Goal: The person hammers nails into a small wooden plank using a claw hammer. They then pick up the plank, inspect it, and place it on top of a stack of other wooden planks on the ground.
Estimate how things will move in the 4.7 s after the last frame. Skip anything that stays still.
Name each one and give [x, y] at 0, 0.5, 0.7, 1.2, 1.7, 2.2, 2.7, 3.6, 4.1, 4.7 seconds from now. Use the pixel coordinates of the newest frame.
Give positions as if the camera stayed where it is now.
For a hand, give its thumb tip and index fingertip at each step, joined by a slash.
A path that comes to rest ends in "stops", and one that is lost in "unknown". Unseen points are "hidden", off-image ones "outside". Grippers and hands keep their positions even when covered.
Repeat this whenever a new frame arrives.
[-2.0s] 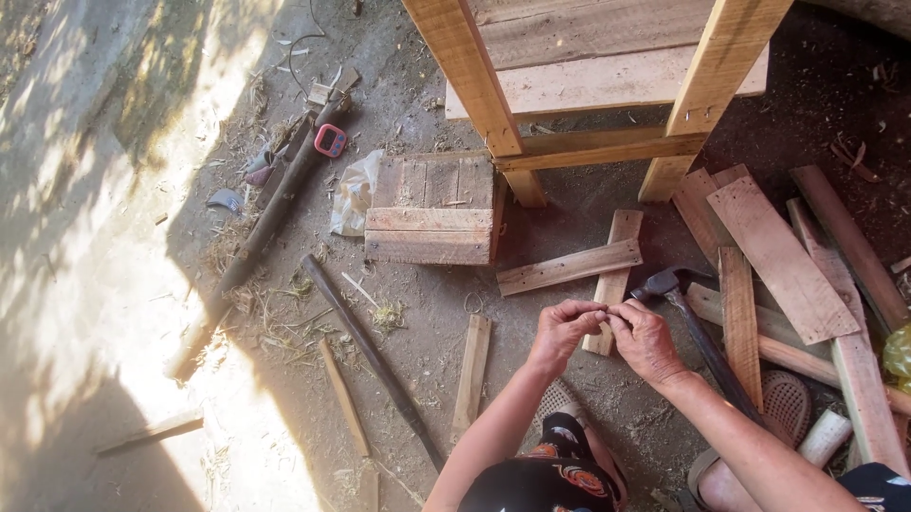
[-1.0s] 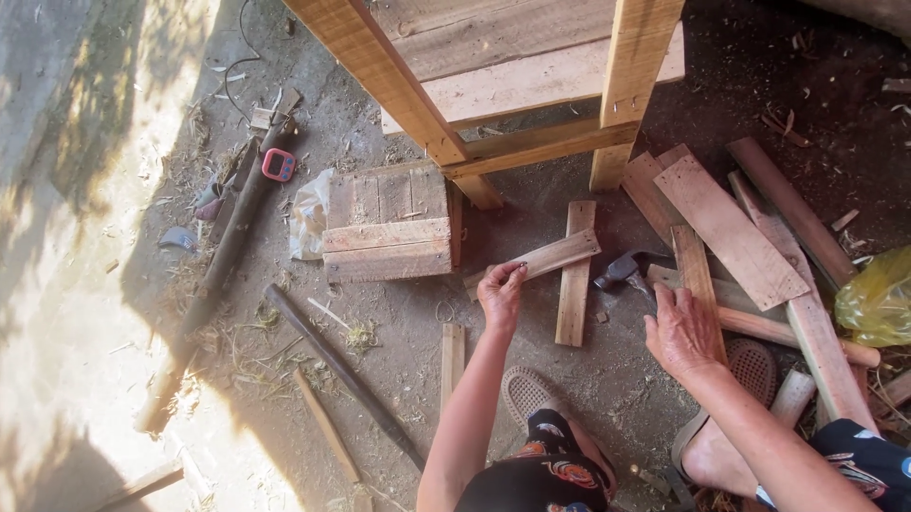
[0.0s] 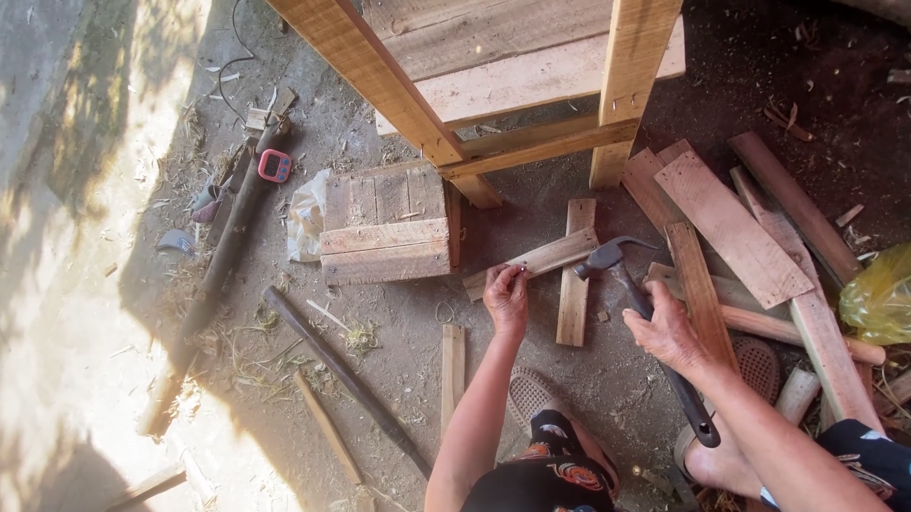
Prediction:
claw hammer with black handle: [651, 324] [638, 318] [631, 314] [568, 295] [569, 289] [564, 292] [569, 291] [558, 295] [550, 291] [561, 294]
right hand: [626, 316]/[633, 299] [617, 313]/[622, 287] [613, 316]/[620, 287] [561, 304]/[563, 273] [568, 303]/[573, 272] [563, 306]/[568, 275] [567, 307]/[574, 275] [565, 307]/[565, 277] [557, 301]/[555, 270] [569, 307]/[574, 272]

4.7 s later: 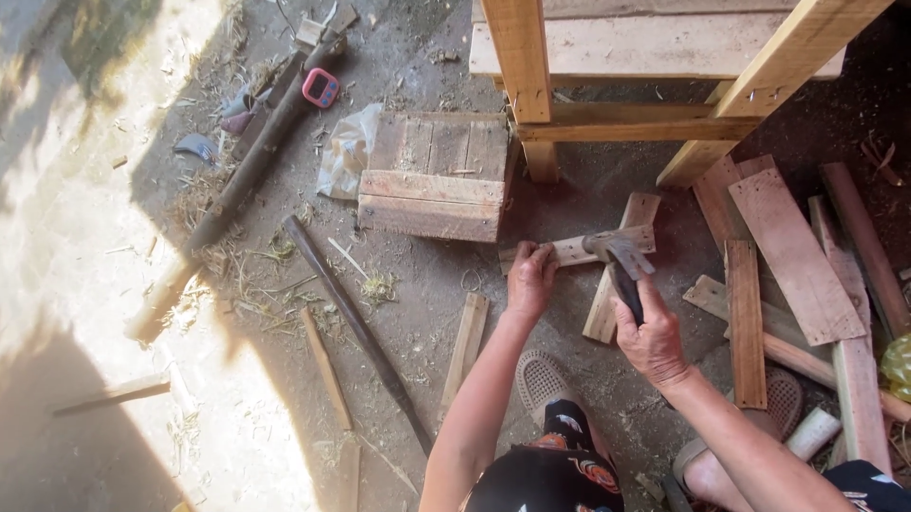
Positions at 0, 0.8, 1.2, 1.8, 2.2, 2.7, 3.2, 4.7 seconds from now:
claw hammer with black handle: [628, 292] [627, 306] [630, 308] [619, 302] [616, 299] [614, 289] [657, 312] [680, 330]
small pale plank with nail holes: [575, 250] [574, 251] [574, 251] [573, 252] [573, 252] [572, 252] [576, 252] [605, 264]
left hand: [556, 264]/[551, 248] [556, 266]/[551, 248] [556, 265]/[551, 249] [555, 266]/[550, 248] [554, 266]/[549, 248] [552, 264]/[548, 248] [553, 265]/[549, 248] [578, 294]/[572, 268]
right hand: [615, 305]/[631, 271] [607, 296]/[619, 268] [618, 292]/[625, 268] [601, 315]/[616, 287] [600, 311]/[617, 277] [601, 296]/[613, 265] [637, 309]/[657, 281] [660, 320]/[685, 289]

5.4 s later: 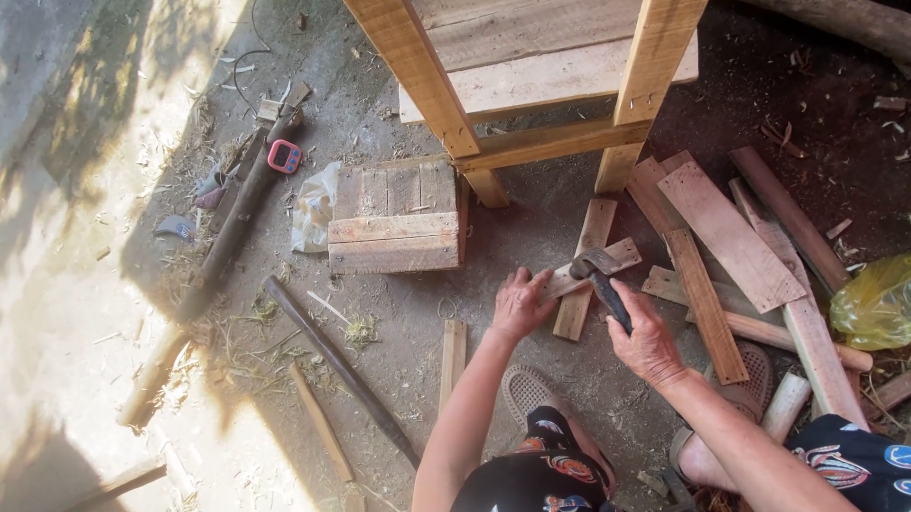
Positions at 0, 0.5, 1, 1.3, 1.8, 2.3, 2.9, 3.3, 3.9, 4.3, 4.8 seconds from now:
claw hammer with black handle: [616, 304] [594, 297] [662, 314] [658, 331] [649, 331] [612, 321] [633, 322] [653, 335] stops
small pale plank with nail holes: [579, 273] [577, 272] [555, 264] [541, 284] [542, 285] [541, 285] [540, 283] [524, 250] [536, 257] [531, 267] [556, 253]
left hand: [553, 304]/[549, 276] [550, 302]/[542, 274] [537, 302]/[542, 295] [522, 294]/[538, 304] [540, 295]/[545, 312] [541, 289]/[541, 317] [531, 289]/[529, 312] [519, 274]/[515, 285] [527, 296]/[516, 268] [520, 298]/[512, 271] [531, 282]/[535, 249]
right hand: [609, 322]/[611, 283] [599, 319]/[586, 281] [643, 304]/[664, 270] [642, 318]/[654, 289] [629, 320]/[646, 286] [586, 318]/[590, 282] [612, 308]/[621, 277] [639, 324]/[651, 304] [635, 314]/[649, 311] [562, 305]/[596, 284] [567, 324]/[590, 314]

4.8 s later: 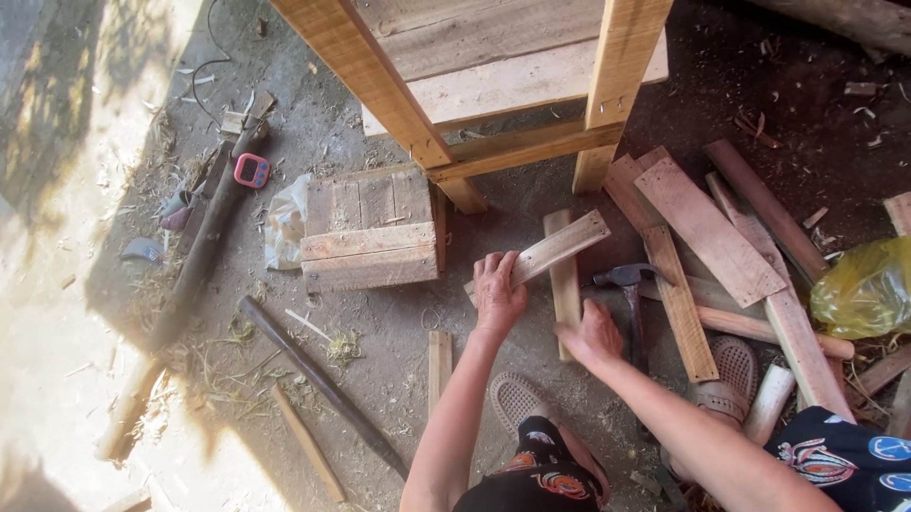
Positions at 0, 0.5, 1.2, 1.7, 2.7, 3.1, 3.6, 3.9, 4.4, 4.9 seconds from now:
small pale plank with nail holes: [539, 257] [538, 252] [463, 243] stops
small brownish wooden plank: [565, 284] [561, 329] [545, 323] [521, 301] [464, 273] [467, 270] [463, 261] stops
left hand: [515, 290]/[517, 257] [517, 284]/[518, 247] [449, 260]/[454, 227] [443, 283]/[425, 268] [419, 285]/[386, 268] [423, 283]/[394, 266] [421, 272]/[397, 259] [416, 262]/[400, 259] [415, 259]/[402, 267] [416, 240]/[406, 243]
right hand: [554, 331]/[576, 319] [586, 367]/[591, 351] [586, 364]/[576, 329] [566, 327]/[552, 292] [512, 282]/[503, 253] [517, 279]/[503, 254] [513, 267]/[497, 255] [509, 264]/[494, 246] [516, 279]/[504, 242] [517, 274]/[507, 227]

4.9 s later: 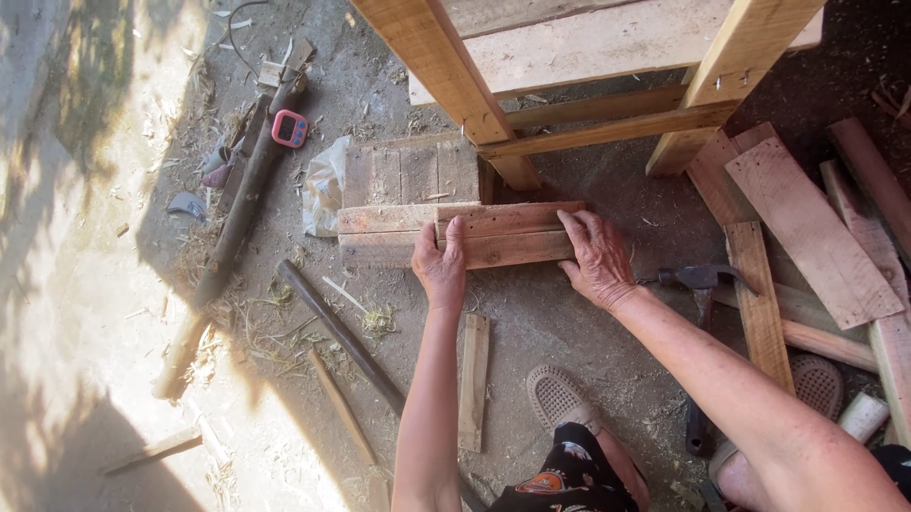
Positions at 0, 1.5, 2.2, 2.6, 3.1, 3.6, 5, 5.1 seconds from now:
small pale plank with nail holes: [510, 219] [510, 220] [510, 220] [507, 224] [563, 250] [567, 251] [555, 251] [547, 246]
small brownish wooden plank: [512, 249] [518, 250] [514, 250] [513, 252] [581, 278] [579, 281] [613, 277] [601, 287]
left hand: [457, 223]/[446, 225] [464, 226]/[457, 229] [466, 220]/[460, 227] [468, 227]/[464, 237] [515, 273]/[516, 285] [513, 281]/[513, 287] [557, 329]/[553, 339] [539, 322]/[527, 331]
right hand: [565, 265]/[560, 214] [580, 266]/[589, 232] [544, 274]/[538, 237] [535, 267]/[524, 243] [604, 285]/[585, 268] [599, 295]/[582, 272] [626, 297]/[621, 264] [616, 302]/[609, 274]

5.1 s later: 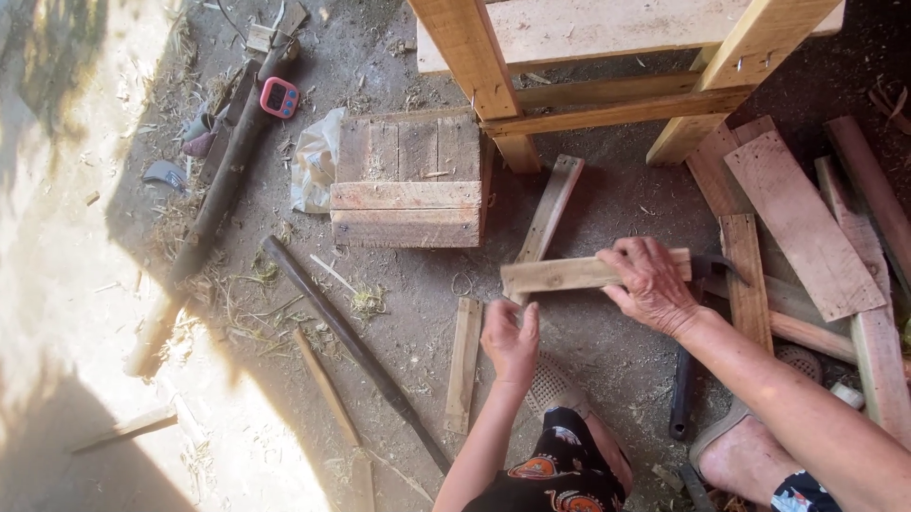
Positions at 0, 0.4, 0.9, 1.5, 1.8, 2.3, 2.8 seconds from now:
small brownish wooden plank: [595, 272] [593, 246] [582, 247] [587, 240] [582, 239] stops
left hand: [532, 305]/[520, 313] [531, 326]/[512, 303] [516, 320]/[506, 289] [532, 319]/[508, 287] stops
right hand: [608, 287]/[604, 259] [610, 253]/[585, 234] [591, 246]/[572, 240] [593, 238]/[576, 234] [584, 237]/[568, 235] stops

